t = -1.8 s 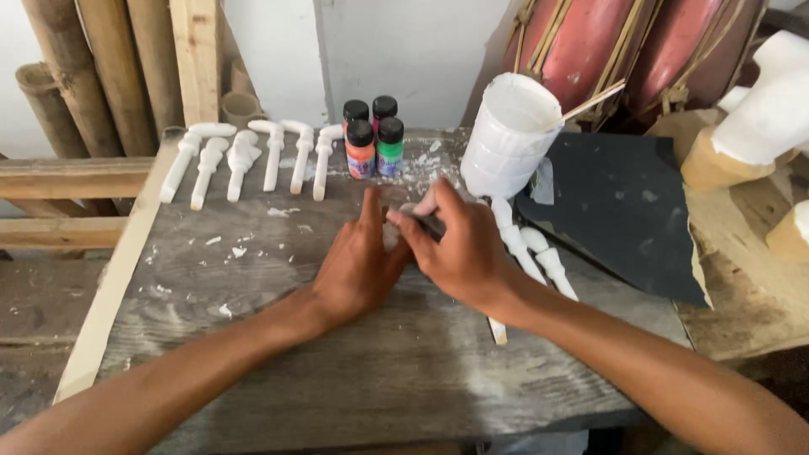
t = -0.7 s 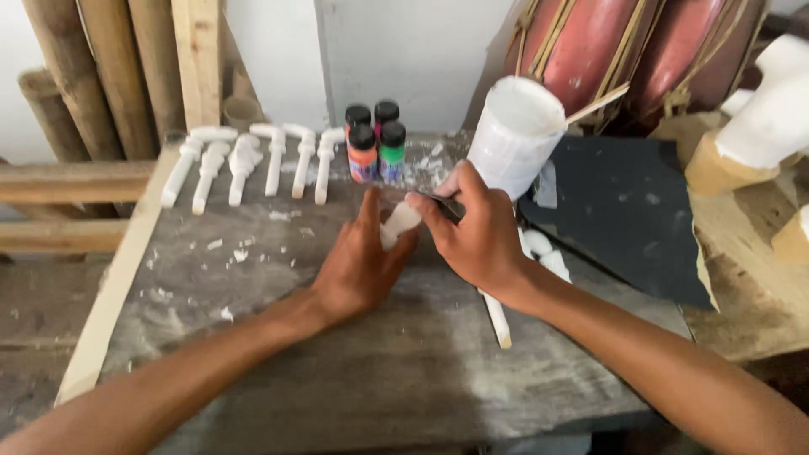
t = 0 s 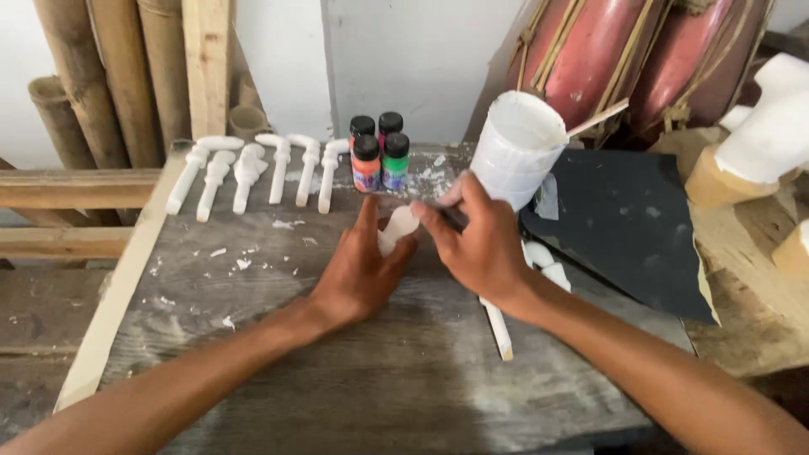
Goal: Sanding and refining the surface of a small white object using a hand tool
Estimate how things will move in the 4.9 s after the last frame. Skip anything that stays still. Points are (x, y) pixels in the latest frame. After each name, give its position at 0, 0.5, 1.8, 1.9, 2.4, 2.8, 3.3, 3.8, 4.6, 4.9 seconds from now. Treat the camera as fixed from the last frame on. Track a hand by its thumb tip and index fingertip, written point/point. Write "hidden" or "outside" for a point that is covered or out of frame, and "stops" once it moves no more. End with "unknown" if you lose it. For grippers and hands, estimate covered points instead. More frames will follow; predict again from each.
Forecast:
small folded dark sandpaper: (447, 216) (456, 218) (430, 234) (426, 240) (432, 231) (434, 233) (419, 238) (422, 234) (432, 234) (424, 238)
left hand: (413, 239)/(402, 211) (415, 232)/(412, 231) (421, 260)/(407, 234) (414, 256)/(404, 231) (416, 258)/(416, 208) (415, 261)/(404, 224) (409, 258)/(397, 229) (407, 265)/(395, 235) (412, 254)/(399, 223) (414, 250)/(404, 212)
right hand: (413, 207)/(446, 204) (422, 207)/(457, 208) (400, 232)/(424, 229) (402, 232)/(426, 233) (406, 224)/(429, 223) (401, 228)/(424, 227) (403, 235)/(419, 232) (406, 226)/(424, 227) (410, 221)/(426, 224) (402, 230)/(426, 232)

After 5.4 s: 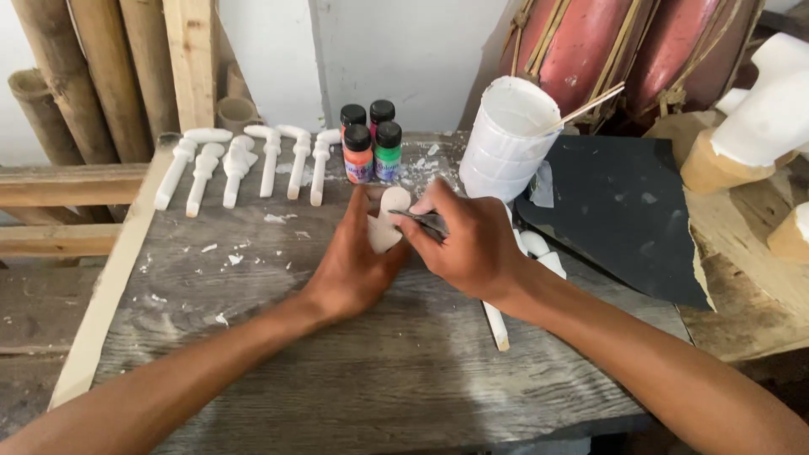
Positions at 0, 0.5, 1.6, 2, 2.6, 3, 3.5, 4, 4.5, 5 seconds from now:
left hand: (408, 243)/(398, 208) (410, 244)/(404, 211) (418, 241)/(416, 218) (416, 240)/(414, 218) (418, 248)/(420, 227) (419, 240)/(420, 220) stops

